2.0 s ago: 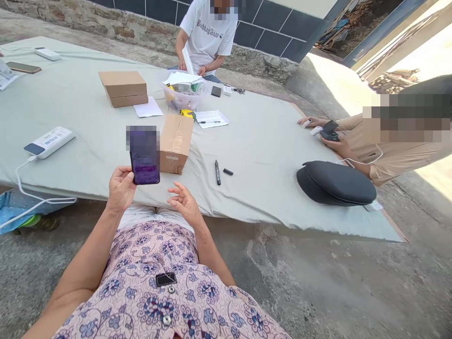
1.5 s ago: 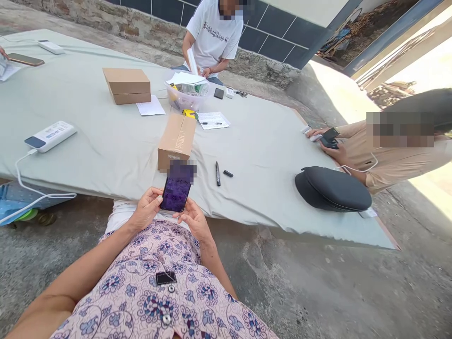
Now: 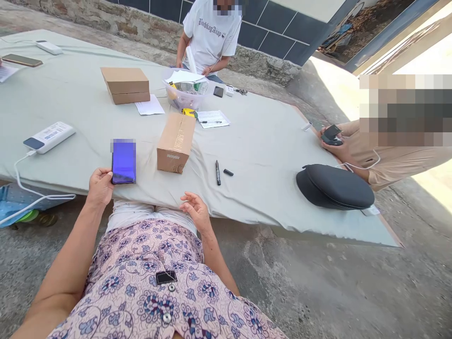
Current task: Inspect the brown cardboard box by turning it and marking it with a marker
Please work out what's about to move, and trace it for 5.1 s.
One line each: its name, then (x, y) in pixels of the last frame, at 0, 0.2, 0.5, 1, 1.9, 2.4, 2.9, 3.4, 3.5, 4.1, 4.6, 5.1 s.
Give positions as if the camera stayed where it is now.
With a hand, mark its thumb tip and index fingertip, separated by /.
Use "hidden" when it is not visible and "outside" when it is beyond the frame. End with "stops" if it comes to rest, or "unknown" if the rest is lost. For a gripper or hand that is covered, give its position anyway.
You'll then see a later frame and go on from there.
taped cardboard box with scribbles: (176, 143) (176, 143) (176, 143) (179, 137) (174, 145) (173, 145) (175, 141) (172, 147) (171, 149) (167, 139) (167, 137) (169, 143)
right hand: (186, 202)/(183, 195) (188, 197)/(184, 191) (195, 182)/(188, 178) (191, 168)/(186, 164) (180, 170)/(188, 158) (185, 175)/(188, 160) (189, 171)/(191, 163) (184, 174)/(190, 164) (183, 175)/(189, 164) (181, 160)/(179, 155) (195, 154)/(197, 153) (199, 164)/(199, 160)

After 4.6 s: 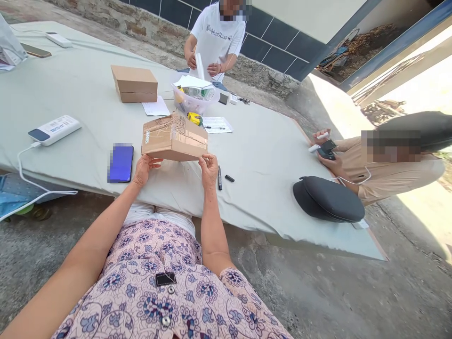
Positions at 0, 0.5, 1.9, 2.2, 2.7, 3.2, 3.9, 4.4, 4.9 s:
taped cardboard box with scribbles: (174, 138) (176, 145) (180, 146) (179, 150) (178, 149) (179, 150) stops
left hand: (145, 154)/(156, 153) (158, 158)/(158, 152) (161, 161)/(161, 152) (155, 157)/(158, 156) (152, 155)/(156, 157) (172, 175)/(161, 150) (165, 171)/(159, 152) (168, 170)/(162, 153) unknown
right hand: (200, 158)/(202, 157) (204, 167)/(204, 163) (190, 171)/(188, 163) (187, 173)/(186, 161) (177, 175)/(187, 159) (187, 174)/(199, 160) (182, 175)/(188, 159) (186, 172)/(189, 158) (178, 174)/(180, 161)

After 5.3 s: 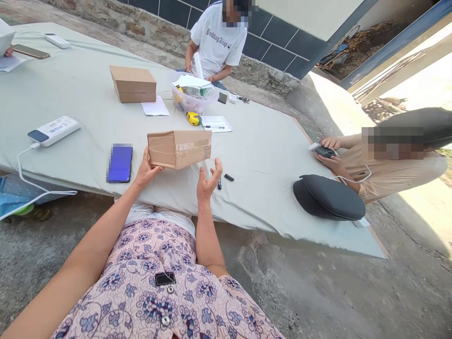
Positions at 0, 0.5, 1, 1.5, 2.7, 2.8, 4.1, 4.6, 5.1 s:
taped cardboard box with scribbles: (179, 150) (183, 146) (185, 154) (185, 153) (189, 151) (189, 151) (188, 155) (182, 152) (179, 145)
left hand: (163, 167)/(150, 142) (158, 163)/(154, 146) (161, 162)/(159, 164) (163, 161)/(152, 144) (186, 154)/(178, 143) (185, 154)/(178, 142) (177, 152)/(175, 142) (168, 143)/(168, 134) (171, 145)/(163, 133)
right hand: (202, 168)/(214, 158) (207, 164)/(214, 157) (204, 166)/(211, 162) (195, 159)/(215, 153) (195, 154)/(202, 152) (199, 156)/(202, 152) (211, 152)/(212, 142) (213, 157)/(210, 155) (233, 174)/(230, 171)

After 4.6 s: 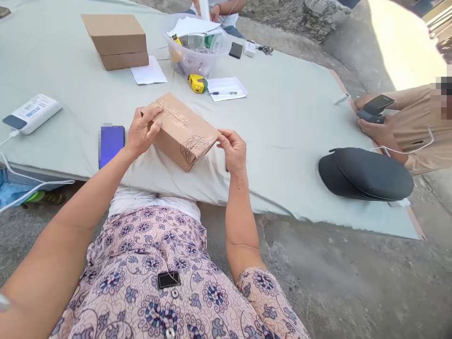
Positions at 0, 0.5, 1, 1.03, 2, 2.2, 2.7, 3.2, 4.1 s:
taped cardboard box with scribbles: (181, 131) (176, 123) stops
black marker pen: (229, 164) (229, 164) (229, 164) (229, 164) (235, 161) (237, 159) (234, 158) (234, 151) (236, 146)
black marker cap: (239, 157) (239, 157) (241, 162) (241, 162) (237, 177) (241, 175) (239, 173) (241, 167) (245, 169)
left hand: (161, 121)/(160, 109) (165, 124)/(154, 109) (160, 133)/(152, 108) (163, 138)/(159, 114) (227, 161)/(228, 165) (229, 162)/(229, 166) (230, 162)/(229, 166) (219, 169)/(228, 168) (246, 146)/(236, 152)
right hand: (218, 135)/(215, 131) (244, 152)/(240, 149) (238, 163)/(236, 158) (238, 165)/(236, 159) (229, 174)/(230, 169) (233, 173)/(231, 169) (232, 173)/(230, 169) (236, 165)/(234, 163) (241, 170)/(242, 166)

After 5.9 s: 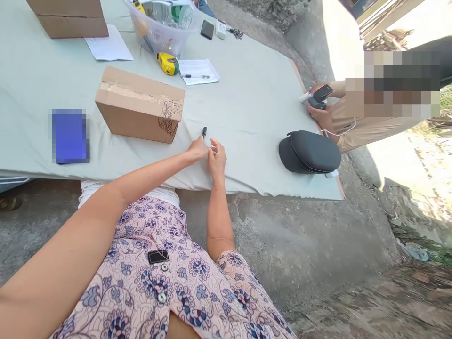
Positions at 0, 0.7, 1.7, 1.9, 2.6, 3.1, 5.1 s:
taped cardboard box with scribbles: (141, 105) (141, 105) (142, 109) (143, 112) (142, 113) (130, 92) (140, 116)
black marker pen: hidden (208, 147) (197, 131) stops
right hand: (208, 147)/(209, 140) (206, 138)/(211, 135) (157, 137)/(173, 127) (156, 133)/(175, 131) (155, 135)/(177, 123) (157, 118)/(177, 91) (160, 122)/(160, 109)

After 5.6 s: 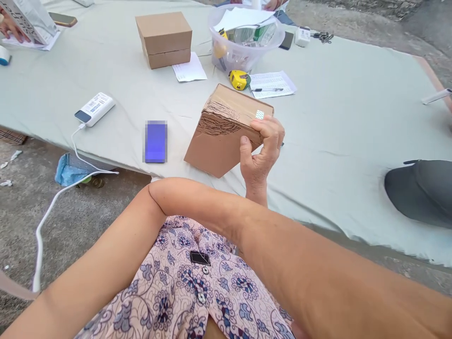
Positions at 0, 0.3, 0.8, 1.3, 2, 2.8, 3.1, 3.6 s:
taped cardboard box with scribbles: (225, 131) (225, 132) (227, 131) (230, 131) (236, 128) (235, 131) (238, 130) (239, 124)
right hand: (244, 140)/(248, 126) (243, 141)/(247, 127) (242, 142)/(244, 128) (244, 143)/(245, 130) (267, 136)/(254, 125) (261, 143)/(252, 130) (271, 144)/(269, 117) (260, 140)/(263, 126)

